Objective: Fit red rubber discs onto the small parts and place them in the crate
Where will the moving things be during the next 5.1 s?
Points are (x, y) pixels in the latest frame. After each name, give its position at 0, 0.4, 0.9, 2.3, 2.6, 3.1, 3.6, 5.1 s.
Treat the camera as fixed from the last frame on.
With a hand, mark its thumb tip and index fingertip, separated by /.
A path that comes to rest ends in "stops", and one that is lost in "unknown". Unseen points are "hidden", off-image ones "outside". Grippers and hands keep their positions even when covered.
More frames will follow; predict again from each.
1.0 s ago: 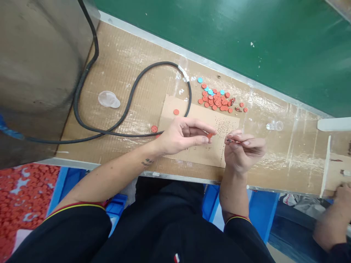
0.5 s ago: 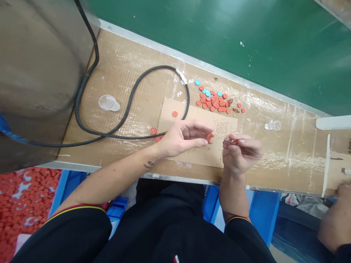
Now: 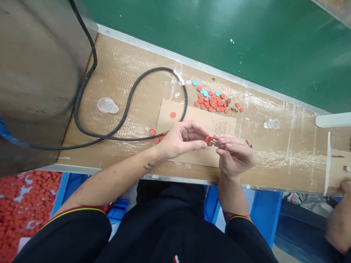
left hand: (212, 148)/(206, 137) (210, 148)/(206, 137) (211, 148)/(206, 138) (212, 149)/(207, 142) (212, 149)/(208, 142) (211, 150)/(209, 143) stops
right hand: (214, 150)/(229, 147) (211, 149)/(217, 148) (210, 149)/(218, 147) (209, 149)/(217, 150) (209, 150)/(217, 149) (209, 148)/(217, 148) (210, 149)/(218, 148) (214, 147)/(214, 153)

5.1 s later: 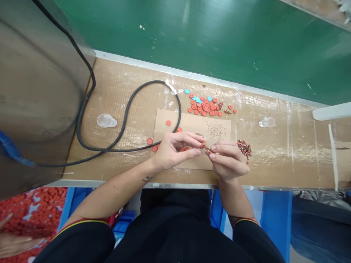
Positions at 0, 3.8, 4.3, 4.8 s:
red rubber disc: (202, 146) (217, 183) (219, 184) hidden
small red and metal pronged part: (208, 150) (218, 185) (219, 186) hidden
right hand: (208, 151)/(207, 157) (217, 186)/(217, 182) (218, 186)/(218, 182) (275, 190)/(270, 185)

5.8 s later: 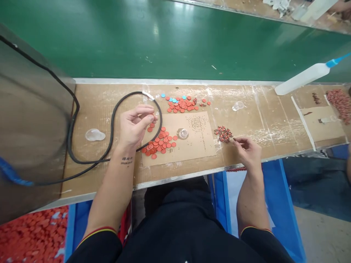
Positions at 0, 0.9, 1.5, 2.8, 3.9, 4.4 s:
small red and metal pronged part: (233, 139) (193, 121) (186, 130) (183, 131) (183, 131) (187, 127)
right hand: (231, 140)/(234, 142) (193, 122)/(188, 113) (186, 133)/(184, 132) (183, 134)/(183, 133) (183, 133)/(183, 133) (188, 130)/(189, 126)

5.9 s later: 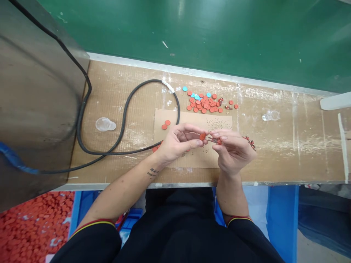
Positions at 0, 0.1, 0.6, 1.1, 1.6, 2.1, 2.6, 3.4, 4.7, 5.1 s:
red rubber disc: (202, 137) (203, 136) (203, 139) (203, 139) (203, 140) (205, 142) (207, 141) (209, 140) (211, 143) (211, 144)
left hand: (206, 144)/(202, 135) (205, 142)/(203, 135) (207, 146)/(201, 138) (207, 147)/(202, 138) (207, 149)/(203, 138) (209, 155)/(203, 145) (205, 152)/(209, 144) (206, 151)/(212, 145) (204, 153)/(213, 146) (204, 155)/(214, 146)
right hand: (211, 146)/(218, 140) (210, 146)/(218, 140) (206, 147)/(213, 142) (203, 145)/(212, 141) (203, 146)/(211, 142) (207, 150)/(215, 145) (209, 147)/(217, 144) (212, 144)/(218, 142) (210, 146)/(219, 146) (210, 148)/(219, 145)

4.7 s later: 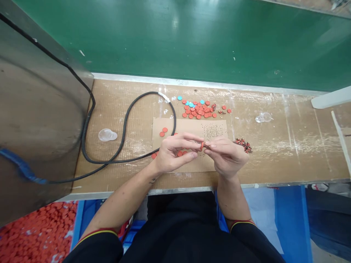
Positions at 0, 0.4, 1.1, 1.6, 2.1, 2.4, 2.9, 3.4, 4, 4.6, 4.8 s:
red rubber disc: (202, 146) (203, 147) (205, 147) (293, 197) (232, 190) (227, 185) (227, 183) (226, 183) hidden hidden hidden
small red and metal pronged part: (208, 147) (208, 148) (212, 147) (297, 200) (235, 192) (229, 188) (229, 185) (228, 186) hidden hidden hidden
left hand: (198, 156)/(204, 149) (198, 158)/(205, 149) (191, 155)/(195, 141) (169, 130)/(165, 124) (179, 141)/(168, 126) (174, 138)/(166, 124) (172, 137)/(163, 125) (170, 137)/(164, 126) (167, 134)/(162, 124) (165, 130)/(167, 124) (165, 128)/(168, 125)
right hand: (203, 149)/(208, 149) (202, 151)/(209, 148) (208, 150)/(214, 146) (258, 185)/(262, 186) (233, 189)/(234, 188) (228, 188)/(229, 183) (226, 184)/(227, 182) (225, 183)/(226, 184) (270, 180)/(265, 176) (243, 151)/(241, 146) (242, 150)/(241, 145)

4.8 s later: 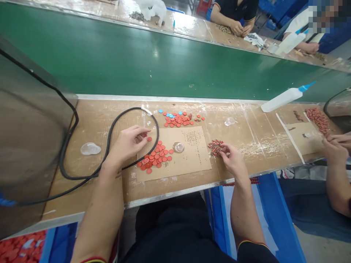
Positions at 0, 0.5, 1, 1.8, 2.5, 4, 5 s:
red rubber disc: hidden hidden (141, 135) (144, 128) (146, 130) (147, 127) (166, 142)
small red and metal pronged part: hidden (222, 149) (224, 145) (192, 138) (188, 141) (181, 145) (193, 140)
left hand: (148, 137)/(151, 134) (147, 135)/(152, 133) (145, 134)/(152, 132) (144, 129)/(144, 126) (148, 131)/(145, 128) (147, 125)/(146, 124) (170, 146)/(170, 139)
right hand: (219, 150)/(218, 146) (221, 151)/(220, 146) (225, 145)/(226, 140) (189, 139)/(189, 140) (184, 145)/(184, 144) (178, 150)/(180, 148) (190, 144)/(196, 139)

